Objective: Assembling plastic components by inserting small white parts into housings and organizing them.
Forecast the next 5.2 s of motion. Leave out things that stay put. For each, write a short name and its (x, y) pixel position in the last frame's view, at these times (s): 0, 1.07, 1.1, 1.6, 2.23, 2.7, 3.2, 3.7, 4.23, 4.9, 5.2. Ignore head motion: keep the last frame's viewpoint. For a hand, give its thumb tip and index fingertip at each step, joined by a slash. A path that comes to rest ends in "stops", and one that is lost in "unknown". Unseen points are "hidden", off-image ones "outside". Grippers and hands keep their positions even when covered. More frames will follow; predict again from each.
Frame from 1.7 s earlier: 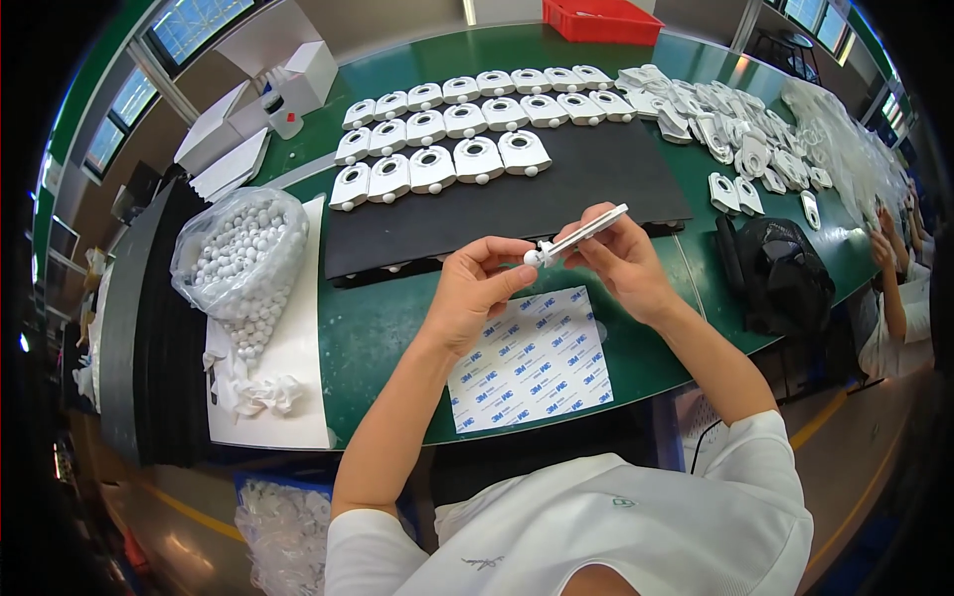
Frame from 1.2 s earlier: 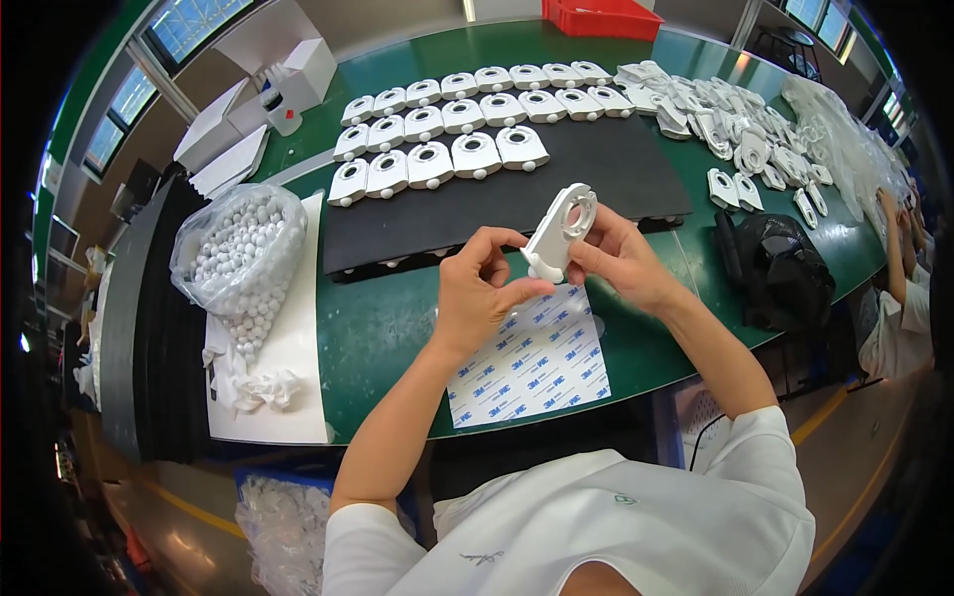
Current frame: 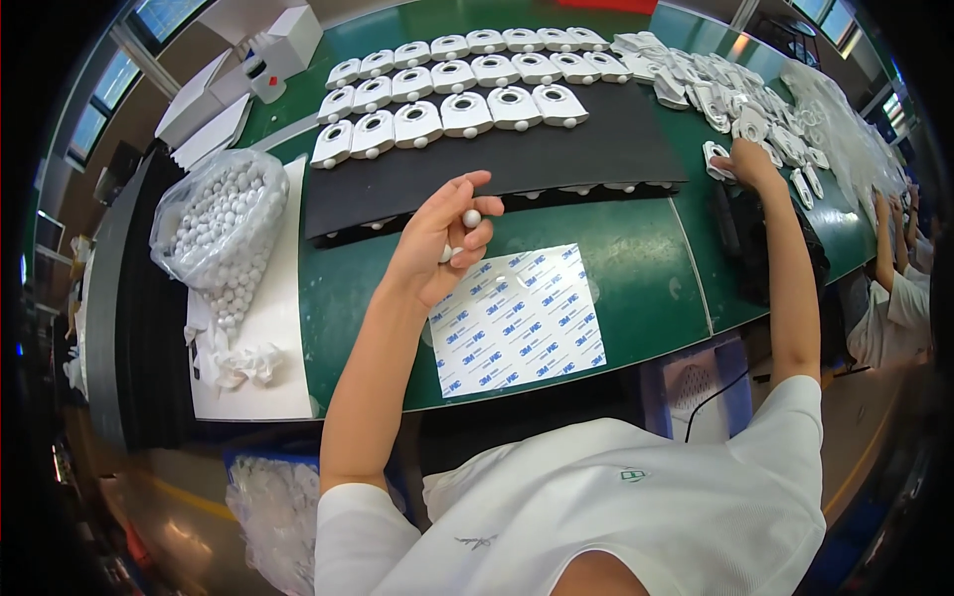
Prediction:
white plastic housing: (718, 159) (523, 277) (524, 276) (517, 294) (603, 233) (569, 247) (604, 193) (600, 200) (588, 208) (543, 195) (528, 203)
small white plastic ball: (471, 219) (474, 197) (474, 197) (484, 192) (516, 204) (517, 196) (532, 215) (543, 218) (556, 240) (523, 221) (566, 175)
left hand: (463, 188)/(484, 181) (466, 175)/(494, 191) (466, 176)/(493, 190) (481, 187)/(490, 170) (508, 218)/(512, 197) (506, 208)/(516, 190) (522, 222)/(523, 212) (532, 232)/(535, 215) (552, 258)/(534, 204) (530, 226)/(507, 191) (513, 204)/(503, 213)
right hand: (713, 164)/(734, 158) (547, 283)/(544, 272) (548, 283)/(545, 271) (546, 290)/(540, 277) (598, 245)/(609, 231) (582, 254)/(592, 250) (592, 214)/(583, 192) (585, 215)/(578, 202) (579, 227)/(567, 209) (566, 207)/(550, 209) (594, 196)/(573, 170)

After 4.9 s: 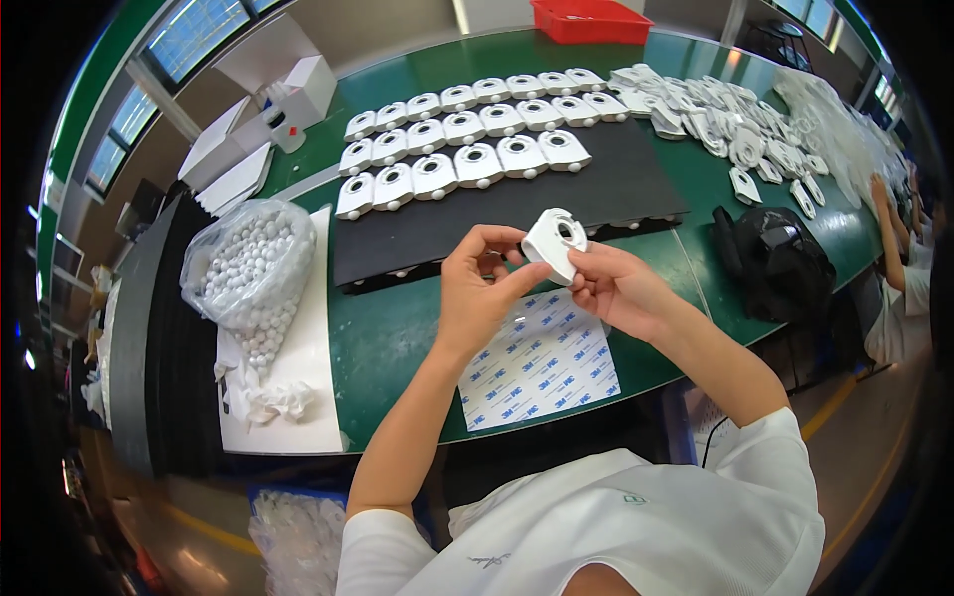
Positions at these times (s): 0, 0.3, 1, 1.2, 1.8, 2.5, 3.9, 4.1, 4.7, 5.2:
white plastic housing: (553, 244) (565, 244) (610, 146) stops
white plastic housing: (744, 186) (744, 186) (744, 186) (744, 186) (738, 189) (542, 314) (596, 282) (578, 278) (589, 238) (573, 247)
small white plastic ball: (537, 268) (573, 224) (623, 164) stops
small white plastic ball: hidden hidden (444, 243) (449, 249) (472, 238) (477, 225) (526, 246) (526, 244) (543, 260) (554, 284)
left hand: (545, 269)/(523, 238) (529, 250)/(520, 259) (431, 238)/(439, 218) (444, 242)/(446, 216) (445, 223)/(478, 227) (468, 225)/(479, 222) (521, 256)/(525, 236) (520, 251)/(527, 234) (535, 261)/(539, 258) (570, 303)/(532, 293)
right hand: (578, 249)/(564, 252) (602, 239)/(582, 214) (619, 140)/(619, 131) (638, 133)/(638, 122) (741, 196)/(749, 177) (566, 318)/(560, 309) (608, 292)/(621, 275) (601, 288)/(604, 285) (588, 244)/(584, 234) (588, 260)/(566, 242)

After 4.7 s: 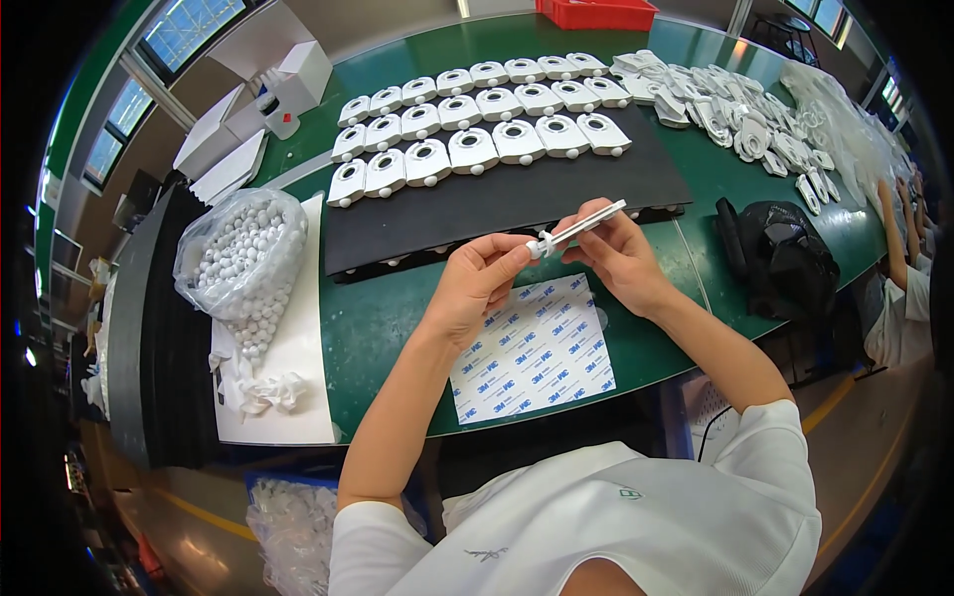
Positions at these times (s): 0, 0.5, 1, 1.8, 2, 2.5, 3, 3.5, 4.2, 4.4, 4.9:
white plastic housing: (583, 226) (565, 236) (646, 113) (632, 124) (629, 122) (635, 127) stops
white plastic housing: hidden hidden hidden hidden hidden hidden hidden (725, 140) (649, 267) (670, 262) (599, 288)
small white plastic ball: (535, 249) (546, 274) (651, 140) stops
small white plastic ball: hidden hidden (486, 272) (492, 274) (489, 274) (493, 261) (488, 257) (485, 243) (491, 214) (499, 208) (497, 208)
left hand: (527, 250)/(532, 247) (564, 294)/(524, 282) (486, 218)/(505, 227) (482, 224)/(508, 231) (477, 225)/(501, 230) (473, 256)/(485, 222) (485, 273)/(482, 220) (464, 216)/(495, 231) (488, 221)/(493, 213) (489, 214)/(505, 203) (495, 219)/(503, 204)
right hand: (583, 232)/(579, 221) (582, 249)/(560, 230) (655, 110)/(654, 97) (609, 159)/(614, 128) (607, 150)/(614, 121) (727, 123)/(751, 105) (709, 148)/(721, 114) (732, 156)/(739, 125) (651, 288)/(664, 247) (667, 276)/(683, 263) (616, 298)/(616, 276)

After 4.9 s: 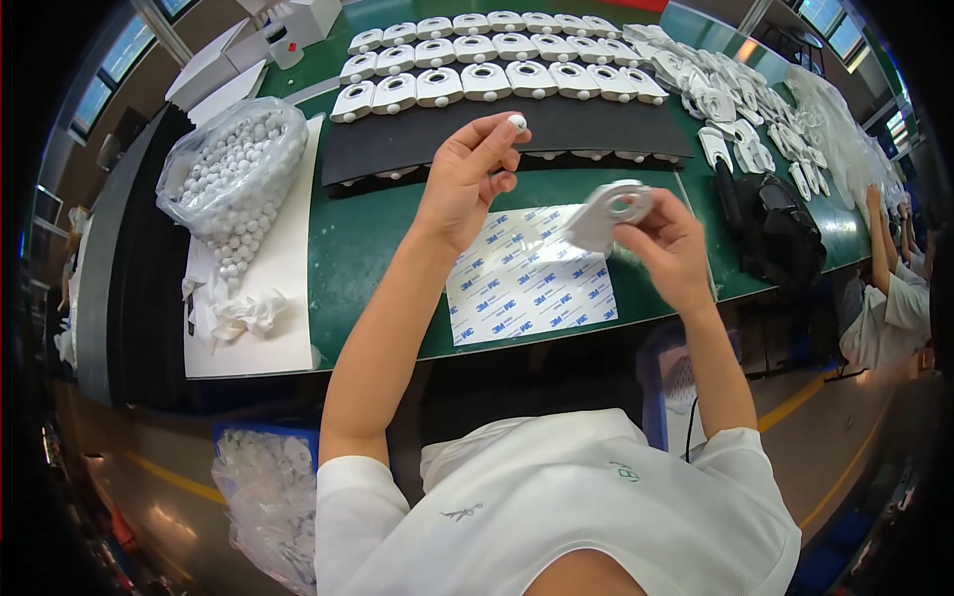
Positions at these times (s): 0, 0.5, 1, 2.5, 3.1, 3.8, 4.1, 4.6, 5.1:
white plastic housing: (607, 215) (543, 224) (543, 234) (610, 151) (607, 158) (597, 156) (436, 73) (346, 149) (343, 148)
small white plastic ball: (516, 122) (517, 126) hidden (544, 151) (549, 162) (566, 187) (425, 115) (344, 172) (336, 174)
right hand: (623, 226)/(624, 204) (567, 232)/(560, 212) (569, 238)/(563, 222) (606, 164)/(606, 152) (600, 166)/(602, 160) (595, 171)/(586, 148) (464, 81)/(465, 59) (355, 141)/(368, 121) (618, 81)/(622, 69)

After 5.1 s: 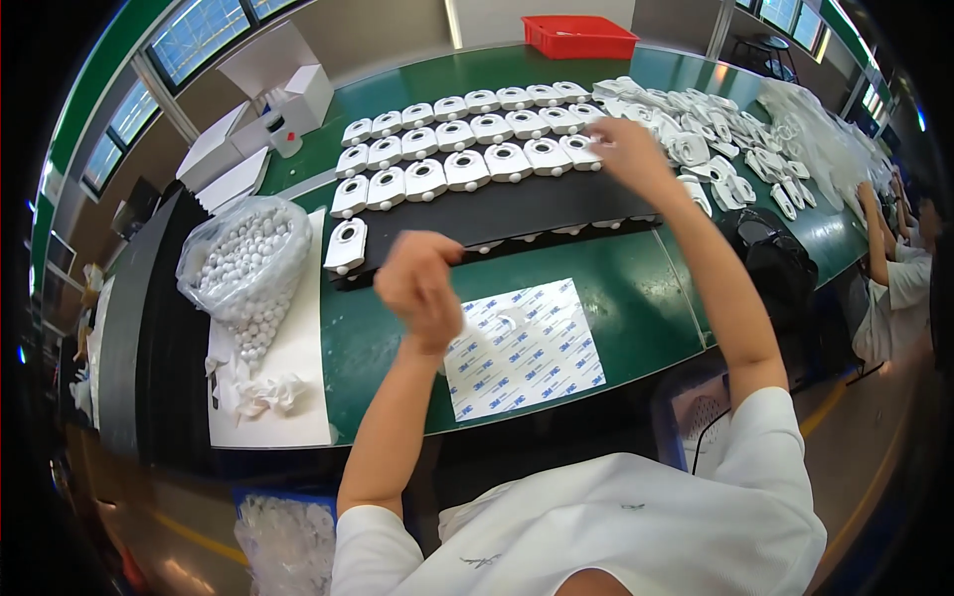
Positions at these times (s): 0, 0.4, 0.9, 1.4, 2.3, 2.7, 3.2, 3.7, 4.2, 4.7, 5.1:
white plastic housing: (695, 195) (688, 192) (683, 164) (642, 254) (635, 256) (624, 263) (536, 300) (524, 310) (517, 325) (579, 267) (545, 265)
small white plastic ball: hidden hidden hidden hidden hidden hidden (465, 235) (469, 233) (479, 235) (491, 242) (490, 239)
handful of small white balls: hidden hidden hidden hidden (176, 241) (409, 239) (460, 283) (464, 278) (465, 293) stops
left hand: (429, 245)/(441, 256) (277, 212)/(264, 212) (234, 242)/(235, 230) (242, 230)/(232, 229) (163, 215)/(182, 215) (385, 204)/(399, 217) (460, 226)/(477, 219) (460, 226)/(483, 225) (476, 237)/(485, 218) (491, 247)/(496, 230) (489, 247)/(495, 226)
right hand: (588, 151)/(590, 138) (684, 202)/(703, 187) (678, 175)/(695, 148) (634, 265)/(642, 240) (639, 257)/(642, 238) (634, 282)/(630, 265) (558, 312)/(550, 298) (546, 314)/(542, 305) (546, 320)/(540, 310) (583, 277)/(584, 263) (571, 275)/(571, 270)

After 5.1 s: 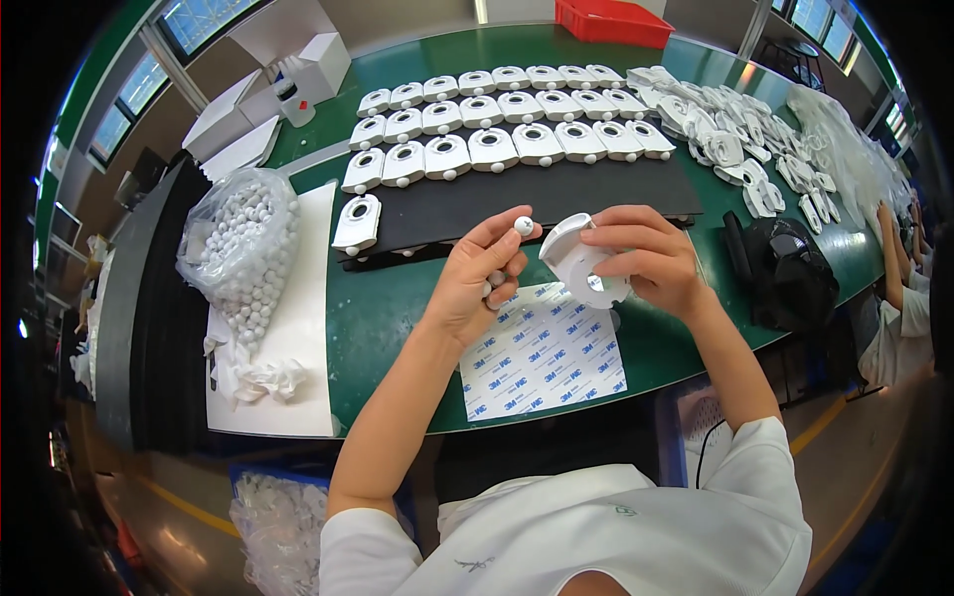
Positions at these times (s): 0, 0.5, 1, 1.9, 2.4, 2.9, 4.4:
white plastic housing: (583, 261) (605, 223) (594, 236) (399, 217) stops
white plastic housing: hidden hidden hidden hidden hidden (720, 151) (554, 306)
small white plastic ball: (523, 226) (551, 246) (553, 262) (399, 242) stops
small white plastic ball: hidden hidden hidden hidden (524, 263) (527, 248) (530, 227)
handful of small white balls: (493, 283) (501, 301) (508, 296) (520, 288) (493, 293) (502, 283) (493, 281)
left hand: (518, 234)/(525, 210) (541, 252)/(543, 243) (551, 263)/(543, 267) (511, 216)/(543, 273) (528, 264)/(536, 245) (523, 233)/(538, 243) (520, 230)/(534, 217)
right hand: (603, 271)/(606, 267) (603, 233)/(594, 213) (595, 242)/(586, 226) (410, 204)/(419, 192) (525, 146)/(524, 133) (733, 168)/(727, 137) (574, 311)/(570, 298)

